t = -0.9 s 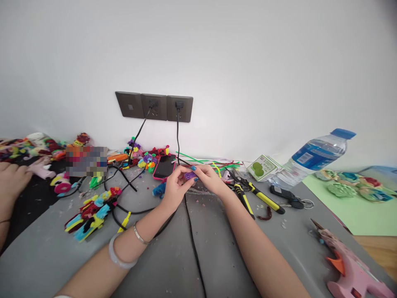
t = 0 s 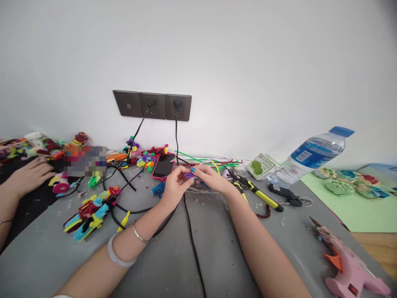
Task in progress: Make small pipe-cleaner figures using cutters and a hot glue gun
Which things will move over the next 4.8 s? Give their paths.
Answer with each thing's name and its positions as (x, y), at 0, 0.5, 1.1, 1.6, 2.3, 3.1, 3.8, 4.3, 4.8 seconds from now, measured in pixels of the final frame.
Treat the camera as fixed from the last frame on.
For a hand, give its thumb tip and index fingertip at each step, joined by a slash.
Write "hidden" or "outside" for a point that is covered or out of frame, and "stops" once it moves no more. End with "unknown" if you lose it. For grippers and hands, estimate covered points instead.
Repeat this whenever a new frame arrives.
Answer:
yellow and black cutting pliers: (243, 185) (243, 185) (243, 185) (243, 185) (243, 185) (243, 185) (243, 185) (242, 186) (255, 178)
light gray pipe cleaner: (203, 192) (203, 192) (203, 192) (203, 192) (203, 192) (203, 192) (203, 192) (203, 192) (217, 191)
left hand: (195, 178)/(190, 175) (189, 173)/(185, 169) (196, 179)/(189, 170) (197, 181)/(192, 172) (195, 181)/(196, 174) stops
right hand: (191, 169)/(195, 180) (224, 143)/(213, 154) (205, 164)/(200, 163) (200, 175)/(197, 170) (199, 174)/(197, 171) (207, 160)/(209, 164) (237, 174)/(238, 168) (234, 187)/(238, 176) (245, 173)/(248, 168)

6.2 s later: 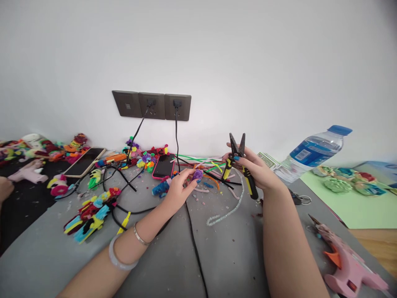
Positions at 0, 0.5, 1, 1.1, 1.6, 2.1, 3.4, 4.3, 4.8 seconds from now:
purple pipe-cleaner figure: (197, 175) (193, 170) (194, 172) (194, 172) (192, 174) (195, 174) (196, 172) (185, 167) (182, 167)
yellow and black cutting pliers: (238, 161) (233, 162) (234, 162) (233, 162) (234, 162) (234, 162) (229, 164) (202, 163) (195, 164)
left hand: (197, 180)/(199, 173) (196, 174)/(194, 166) (196, 172)/(196, 166) (196, 171)/(195, 167) (191, 169)/(190, 176) (196, 173)/(195, 172) (199, 176)/(195, 171) (188, 169)/(185, 168) (185, 167)/(183, 167)
right hand: (233, 156)/(227, 145) (230, 155)/(218, 159) (231, 155)/(218, 159) (230, 155)/(218, 159) (231, 154)/(218, 160) (231, 154)/(218, 160) (218, 166)/(214, 166) (205, 175)/(211, 171) (202, 175)/(210, 171)

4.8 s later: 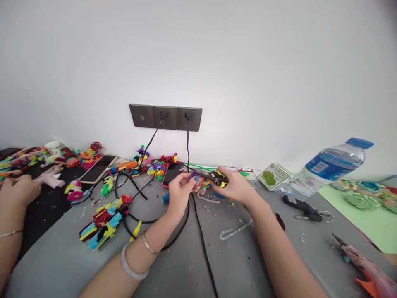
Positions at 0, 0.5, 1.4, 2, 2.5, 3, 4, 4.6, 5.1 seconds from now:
purple pipe-cleaner figure: (194, 176) (196, 177) (200, 183) (201, 180) (203, 179) (202, 176) (202, 178) (200, 177) (215, 197)
yellow and black cutting pliers: (216, 178) (219, 178) (228, 176) (229, 176) (230, 177) (226, 180) (225, 183) (224, 181) (243, 207)
left hand: (198, 177)/(195, 176) (200, 178)/(197, 177) (207, 187)/(205, 180) (208, 186)/(209, 184) (207, 183)/(210, 181) (202, 180)/(201, 177) (203, 180)/(201, 177) (203, 180)/(202, 176) (218, 201)/(222, 196)
right hand: (213, 185)/(221, 181) (215, 183)/(223, 182) (224, 182)/(227, 180) (225, 182)/(227, 179) (225, 182)/(228, 179) (221, 187)/(220, 181) (221, 191)/(216, 185) (225, 190)/(220, 187) (243, 215)/(242, 209)

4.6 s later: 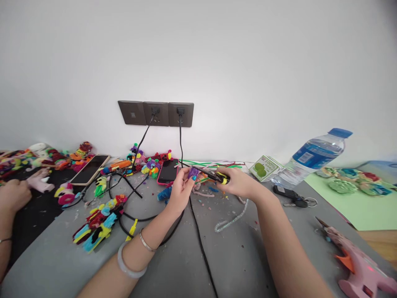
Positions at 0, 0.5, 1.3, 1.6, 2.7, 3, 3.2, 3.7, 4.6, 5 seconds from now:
purple pipe-cleaner figure: (194, 173) (209, 191) (206, 184) (203, 178) (205, 182) (205, 184) (206, 185) (206, 183) (205, 184) (203, 186)
yellow and black cutting pliers: (218, 175) (236, 199) (250, 200) (230, 185) (227, 191) (228, 191) (228, 191) (240, 185) (228, 191) (229, 192)
left hand: (196, 176)/(196, 171) (211, 195)/(216, 190) (210, 189)/(214, 183) (203, 180)/(203, 175) (203, 184)/(206, 179) (203, 185)/(205, 182) (205, 187)/(205, 183) (203, 183)/(204, 181) (202, 183)/(204, 184) (202, 181)/(200, 192)
right hand: (218, 184)/(214, 181) (236, 207)/(235, 201) (245, 207)/(253, 207) (226, 193)/(230, 189) (224, 196)/(225, 190) (224, 196)/(228, 193) (225, 196)/(228, 194) (233, 189)/(234, 183) (223, 197)/(223, 186) (223, 197)/(224, 186)

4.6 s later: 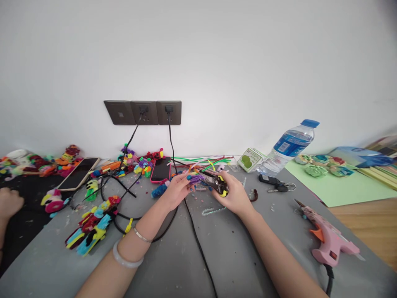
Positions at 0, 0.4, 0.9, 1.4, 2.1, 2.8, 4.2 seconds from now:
left hand: (193, 177)/(195, 178) (193, 176)/(191, 186) (192, 176)/(191, 188) (190, 174)/(192, 177) (192, 177)/(195, 181) (192, 177)/(193, 181) (198, 183)/(191, 179)
right hand: (214, 189)/(214, 179) (214, 189)/(214, 179) (215, 189)/(217, 185) (217, 186)/(220, 179) (215, 190)/(215, 181) (214, 190)/(218, 186) (216, 186)/(218, 177)

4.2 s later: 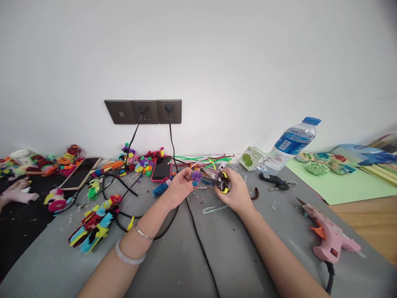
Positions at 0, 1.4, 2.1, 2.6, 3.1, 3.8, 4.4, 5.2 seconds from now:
left hand: (199, 182)/(191, 177) (192, 175)/(197, 177) (196, 182)/(198, 176) stops

